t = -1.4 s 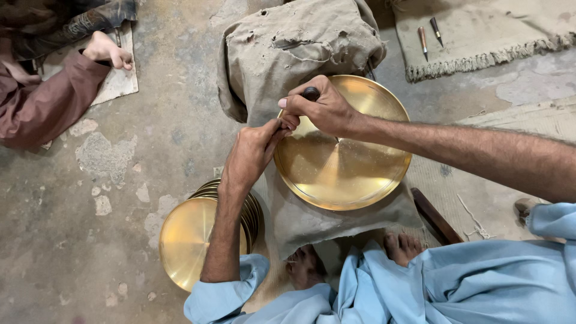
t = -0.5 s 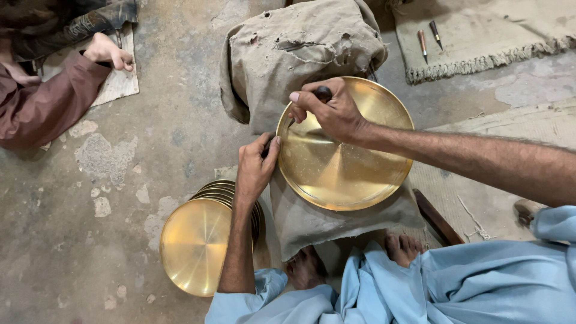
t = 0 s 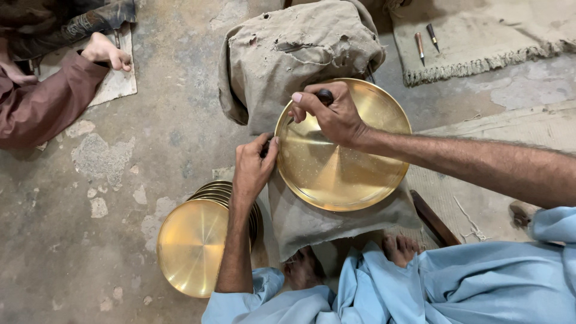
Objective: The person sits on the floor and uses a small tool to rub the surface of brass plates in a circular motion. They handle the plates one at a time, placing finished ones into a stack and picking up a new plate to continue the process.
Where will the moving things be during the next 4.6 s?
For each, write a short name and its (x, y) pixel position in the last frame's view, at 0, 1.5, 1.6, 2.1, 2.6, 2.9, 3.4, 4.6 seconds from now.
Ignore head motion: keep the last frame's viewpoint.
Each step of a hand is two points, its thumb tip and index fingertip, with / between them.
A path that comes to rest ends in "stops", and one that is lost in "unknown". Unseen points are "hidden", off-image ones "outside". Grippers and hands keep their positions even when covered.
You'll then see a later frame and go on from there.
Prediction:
dark metal divider compass: (317, 103) (318, 130) (318, 131) (313, 139) (337, 126) stops
left hand: (277, 137)/(276, 133) (255, 133)/(257, 125) (261, 139)/(263, 131) (278, 134)/(283, 128) (283, 139)/(284, 126) (282, 137)/(283, 125) (283, 141)/(285, 134) (283, 125)/(281, 130)
right hand: (297, 95)/(300, 117) (310, 129)/(298, 122) (330, 137)/(304, 128) (321, 136)/(300, 141) (348, 122)/(318, 115) (336, 109)/(334, 107) (349, 132)/(337, 102) (349, 126)/(328, 109)

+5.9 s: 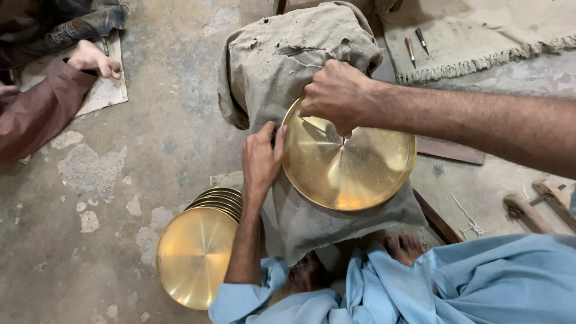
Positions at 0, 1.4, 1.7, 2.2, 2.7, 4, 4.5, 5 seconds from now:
left hand: (282, 125)/(276, 134) (288, 168)/(285, 180) (282, 126)/(279, 135) (281, 137)/(280, 139) (288, 169)/(289, 181) (290, 167)/(291, 176) (284, 158)/(283, 168) (286, 119)/(278, 129)
right hand: (347, 123)/(318, 114) (356, 135)/(324, 109) (350, 134)/(322, 116) (349, 131)/(314, 113) (356, 132)/(337, 104) (357, 141)/(353, 103) (355, 137)/(321, 107) (349, 122)/(323, 116)

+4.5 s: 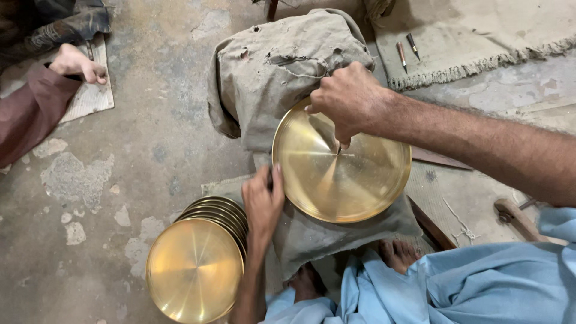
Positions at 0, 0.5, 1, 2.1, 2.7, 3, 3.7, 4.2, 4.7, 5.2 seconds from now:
round brass plate: (342, 156) (342, 156) (342, 156) (345, 158) (343, 156) (342, 155) (168, 150) (200, 151) stops
dark metal divider compass: (336, 133) (331, 134) (334, 133) (333, 137) (340, 132) (371, 46) (398, 58) (389, 78) (386, 90) (369, 103)
left hand: (277, 167)/(276, 176) (278, 127)/(271, 137) (278, 162)/(274, 167) (275, 144)/(272, 150) (275, 157)/(274, 158) (277, 133)/(275, 145) (115, 146)/(122, 147) (164, 141)/(163, 146) (173, 182)/(173, 181) (156, 250)/(153, 255)
right hand: (349, 144)/(314, 114) (342, 129)/(316, 123) (345, 139)/(318, 114) (346, 132)/(304, 130) (347, 148)/(310, 107) (337, 96)/(327, 7) (362, 96)/(355, 3) (370, 113)/(355, 32) (374, 120)/(355, 50) (367, 127)/(337, 69)

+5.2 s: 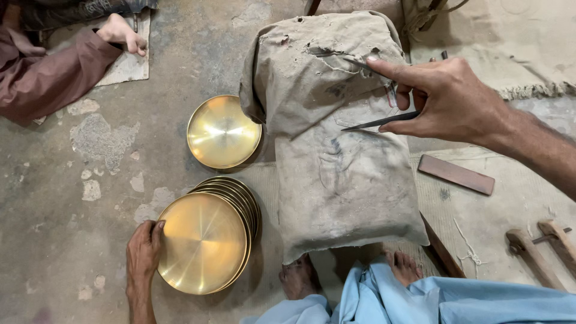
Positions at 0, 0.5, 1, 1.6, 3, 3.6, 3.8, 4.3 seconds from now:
round brass plate: (200, 243) (177, 235) (350, 161) stops
dark metal divider compass: (396, 106) (407, 103) (390, 143) (354, 142) stops
left hand: (164, 219)/(159, 223) (111, 225)/(106, 231) (290, 127)/(286, 137) (352, 159)/(360, 146) (353, 160)/(355, 151) stops
right hand: (390, 130)/(371, 69) (396, 124)/(370, 66) (389, 163)/(339, 115) (362, 153)/(321, 120) (356, 147)/(321, 119) (354, 147)/(318, 120) (354, 147)/(317, 119) (352, 144)/(322, 120)

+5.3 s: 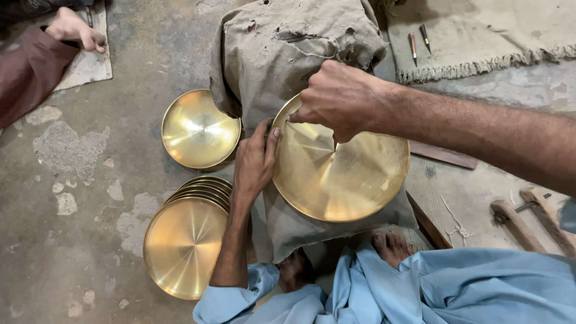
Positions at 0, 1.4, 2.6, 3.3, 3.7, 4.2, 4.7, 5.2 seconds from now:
dark metal divider compass: (328, 133) (339, 126) (341, 125) (337, 127) (340, 126) (342, 125) (339, 124) (346, 125)
left hand: (275, 130)/(274, 119) (281, 160)/(274, 168) (277, 150)/(274, 156) (279, 130)/(278, 135) (283, 168)/(278, 176) (279, 134)/(273, 142) (278, 130)/(273, 135) (281, 160)/(277, 169)
right hand: (341, 137)/(299, 122) (352, 131)/(337, 101) (356, 138)/(321, 97) (349, 134)/(319, 106) (351, 138)/(328, 100) (356, 138)/(322, 97) (349, 138)/(312, 104) (357, 146)/(334, 93)

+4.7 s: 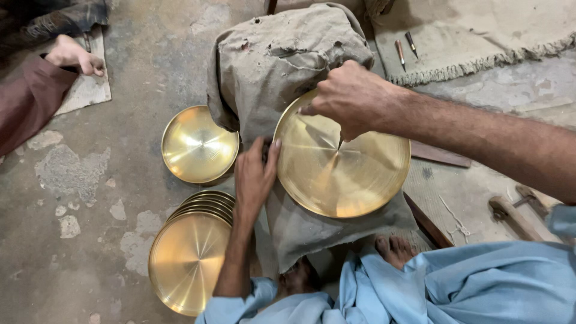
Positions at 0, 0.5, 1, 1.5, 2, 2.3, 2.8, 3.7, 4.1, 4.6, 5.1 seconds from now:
round brass plate: (341, 151) (343, 152) (344, 154) (346, 152) (344, 151) (323, 155) (158, 162) (193, 147) stops
round brass plate: (197, 263) (197, 263) (197, 263) (197, 263) (197, 263) (197, 263) (197, 263) (197, 263) (199, 263) (192, 271) (268, 191)
dark metal divider compass: (335, 132) (342, 133) (334, 134) (348, 135) (349, 134) (380, 59) (392, 65) (386, 82) (375, 87) (378, 89) (373, 102)
left hand: (276, 141)/(271, 146) (280, 170)/(277, 180) (285, 119)/(282, 122) (286, 176)/(283, 188) (285, 148)/(280, 154) (258, 152)/(260, 152) (109, 177)/(118, 175) (168, 201)/(169, 202) (163, 236)/(154, 234) (135, 254)/(130, 254) (189, 173)/(188, 170)
right hand: (345, 145)/(308, 114) (354, 152)/(328, 103) (348, 130)/(319, 117) (359, 151)/(339, 101) (354, 142)/(336, 95) (348, 91)/(333, 12) (367, 89)/(349, 14) (370, 102)/(344, 37) (361, 107)/(332, 47) (365, 115)/(336, 51) (361, 129)/(324, 65)

